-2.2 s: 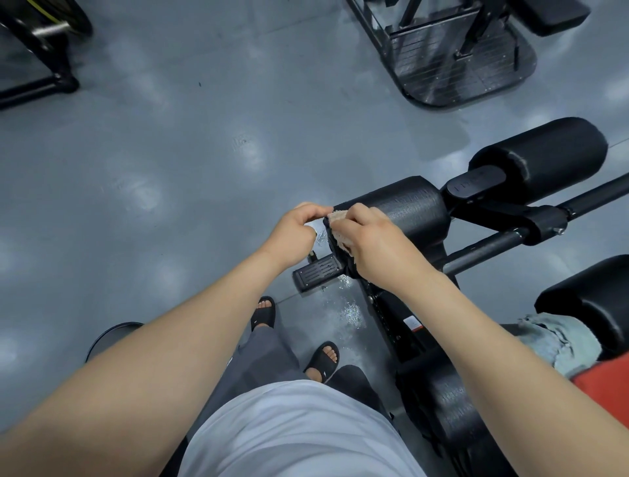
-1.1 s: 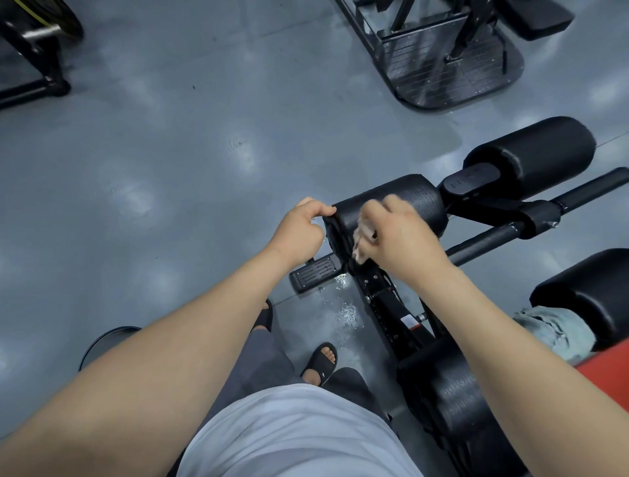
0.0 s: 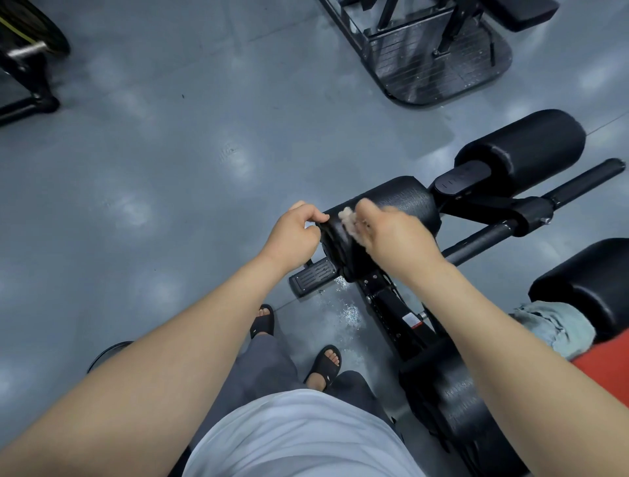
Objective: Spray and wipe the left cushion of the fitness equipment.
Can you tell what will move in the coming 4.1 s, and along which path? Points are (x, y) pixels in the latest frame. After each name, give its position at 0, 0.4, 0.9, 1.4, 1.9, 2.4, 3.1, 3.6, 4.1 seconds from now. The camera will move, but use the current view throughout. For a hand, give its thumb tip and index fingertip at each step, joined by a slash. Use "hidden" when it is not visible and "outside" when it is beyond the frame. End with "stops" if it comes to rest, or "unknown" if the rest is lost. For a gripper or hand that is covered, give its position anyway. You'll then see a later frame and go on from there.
beige wiping cloth: (351, 223) (415, 198) (426, 186) (416, 184) (387, 201) (376, 202) (329, 229) (343, 227) (343, 219)
left hand: (307, 231)/(325, 225) (342, 243)/(330, 231) (353, 254)/(327, 216) (352, 256)/(325, 214) (354, 256)/(325, 215) (353, 257)/(323, 215) (292, 247)/(316, 217) stops
right hand: (352, 224)/(365, 223) (427, 187)/(434, 184) (437, 191)/(437, 189) (428, 191)/(430, 196) (401, 208)/(393, 197) (388, 207)/(386, 203) (340, 237)/(330, 227) (356, 229)/(357, 224) (343, 227)/(358, 219)

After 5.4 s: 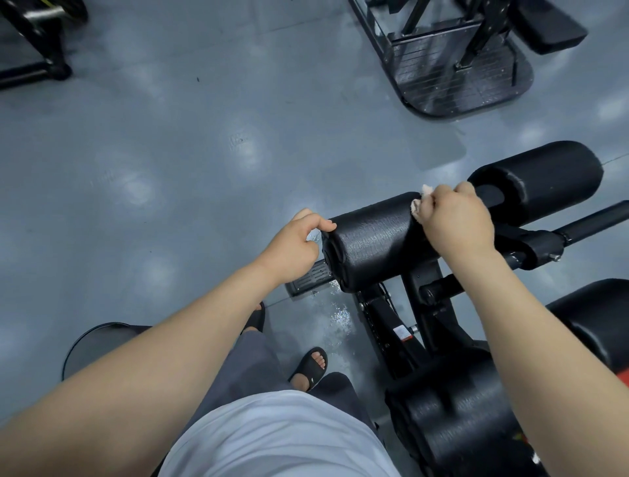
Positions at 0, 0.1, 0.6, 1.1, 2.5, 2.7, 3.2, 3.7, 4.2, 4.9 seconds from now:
beige wiping cloth: (422, 201) (422, 196) (418, 199) (360, 221) (338, 268) (342, 242) (351, 245) (357, 227) (372, 234) (380, 250)
black roller cushion: (381, 241) (380, 241) (380, 241) (386, 238) (386, 236) (389, 238) (405, 236) stops
left hand: (303, 245)/(332, 233) (303, 247)/(332, 234) (305, 248)/(335, 238) (302, 249)/(332, 239) (303, 246)/(333, 228) (305, 245)/(333, 229) (341, 241)/(348, 240) (339, 174)/(356, 205) (369, 234)/(364, 214) (368, 244)/(387, 216)
right hand: (430, 193)/(442, 203) (409, 206)/(429, 199) (437, 216)/(425, 198) (391, 245)/(366, 221) (354, 271)/(338, 270) (357, 243)/(348, 242) (365, 265)/(359, 238) (391, 239)/(391, 234) (409, 239)/(400, 227) (444, 206)/(431, 201)

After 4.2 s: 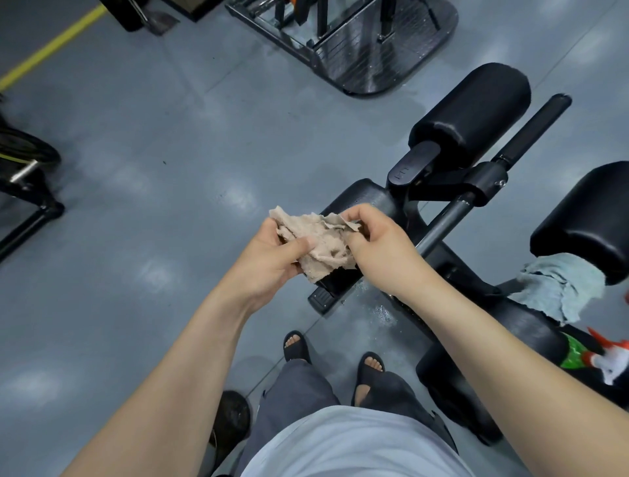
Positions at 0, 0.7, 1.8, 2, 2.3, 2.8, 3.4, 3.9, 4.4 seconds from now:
beige wiping cloth: (317, 242) (330, 253) (379, 205) (362, 201) (312, 229) (338, 208) (352, 212) (372, 208) (365, 214)
black roller cushion: (354, 226) (354, 226) (343, 239) (342, 242) (347, 237) (342, 241) stops
left hand: (314, 243)/(307, 226) (318, 252)/(325, 220) (290, 243)/(296, 233) (289, 250)/(295, 243) (291, 248)/(295, 243) (297, 255)/(296, 249) (302, 260)/(299, 253) (307, 269)/(304, 262) (308, 270)/(305, 262)
right hand: (351, 232)/(337, 226) (366, 189)/(354, 190) (373, 182)/(373, 189) (364, 192)/(359, 192) (320, 243)/(312, 240) (345, 223)/(334, 218) (345, 218)/(349, 197) (369, 194)/(375, 188) (365, 203)/(367, 191)

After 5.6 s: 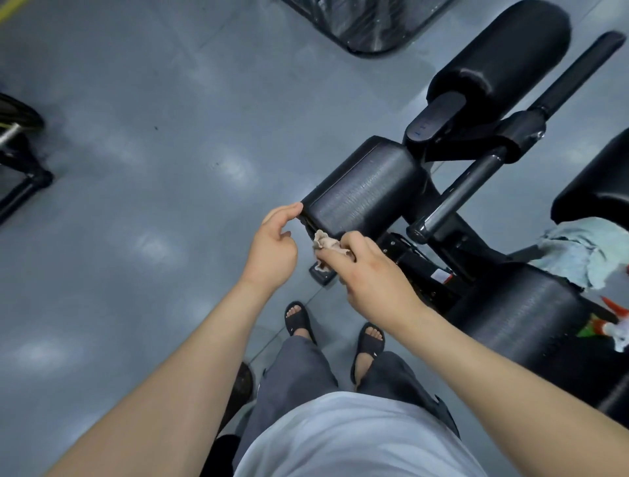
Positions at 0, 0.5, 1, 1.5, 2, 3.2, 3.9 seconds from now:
beige wiping cloth: (327, 247) (327, 212) (334, 216) (358, 167) (348, 159) (360, 160) (311, 238)
black roller cushion: (364, 192) (363, 192) (363, 189) (358, 200) (353, 203) (349, 207) (361, 194)
left hand: (280, 247)/(301, 210) (291, 222)/(304, 209) (300, 201)/(303, 216) (316, 216)/(305, 216) (334, 238)/(311, 225) (290, 246)/(302, 215) (282, 242)/(301, 217)
right hand: (355, 276)/(322, 251) (333, 233)/(338, 213) (340, 246)/(338, 222) (369, 193)/(366, 171) (360, 176)/(348, 161) (376, 165)/(366, 152) (333, 239)/(316, 243)

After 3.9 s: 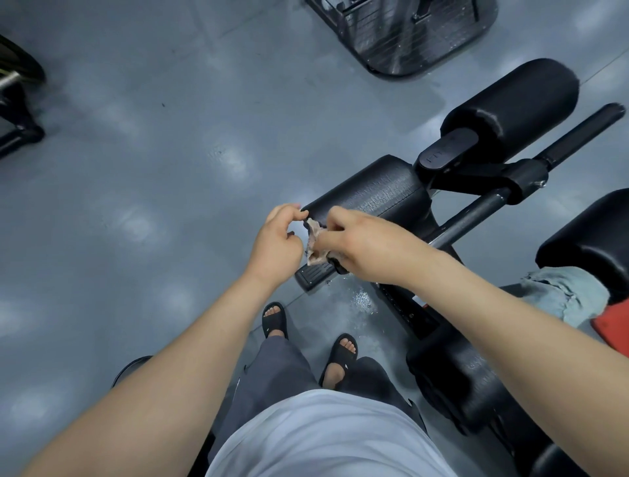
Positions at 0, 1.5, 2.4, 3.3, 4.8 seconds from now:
beige wiping cloth: (316, 242) (386, 191) (376, 212) (412, 179) (365, 220)
left hand: (284, 241)/(307, 220) (301, 235)/(314, 228) (330, 237)/(315, 230) (316, 202)/(322, 198) (336, 220)/(332, 209)
right hand: (337, 246)/(319, 248) (392, 190)/(397, 170) (367, 211)/(375, 193) (414, 170)/(419, 158) (366, 217)/(386, 206)

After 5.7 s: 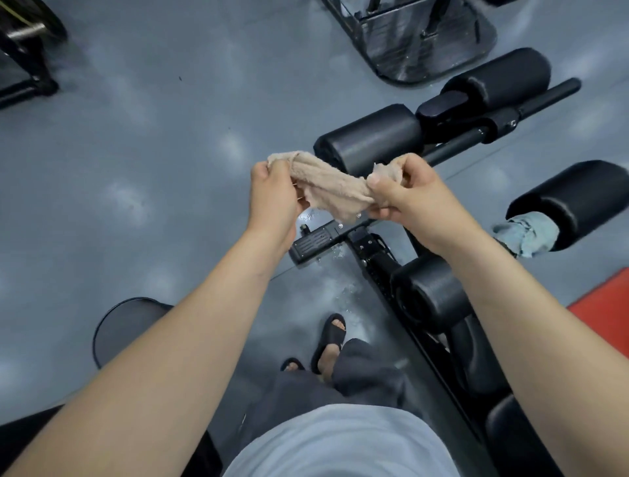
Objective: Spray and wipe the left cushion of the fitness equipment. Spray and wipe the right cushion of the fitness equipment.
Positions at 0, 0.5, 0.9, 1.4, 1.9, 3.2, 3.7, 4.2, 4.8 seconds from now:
beige wiping cloth: (332, 185) (440, 151) (465, 165) (469, 158) stops
green spray bottle: hidden (490, 308) (490, 308) (490, 308) (489, 309) (558, 220) (544, 171) (564, 140) (588, 143)
left hand: (285, 170)/(290, 164) (416, 132)/(411, 103) (441, 135)/(439, 121) (539, 175)/(545, 171) (556, 234)/(556, 227) outside (512, 85)/(521, 88) (481, 85)/(478, 74) (483, 78)/(467, 71)
right hand: (369, 179)/(377, 181) (477, 163)/(476, 178) (492, 165)/(483, 180) (579, 212)/(568, 219) (536, 305)/(544, 311) outside/(618, 177) (617, 101)/(591, 119) (607, 61)/(596, 79) (603, 58)/(584, 81)

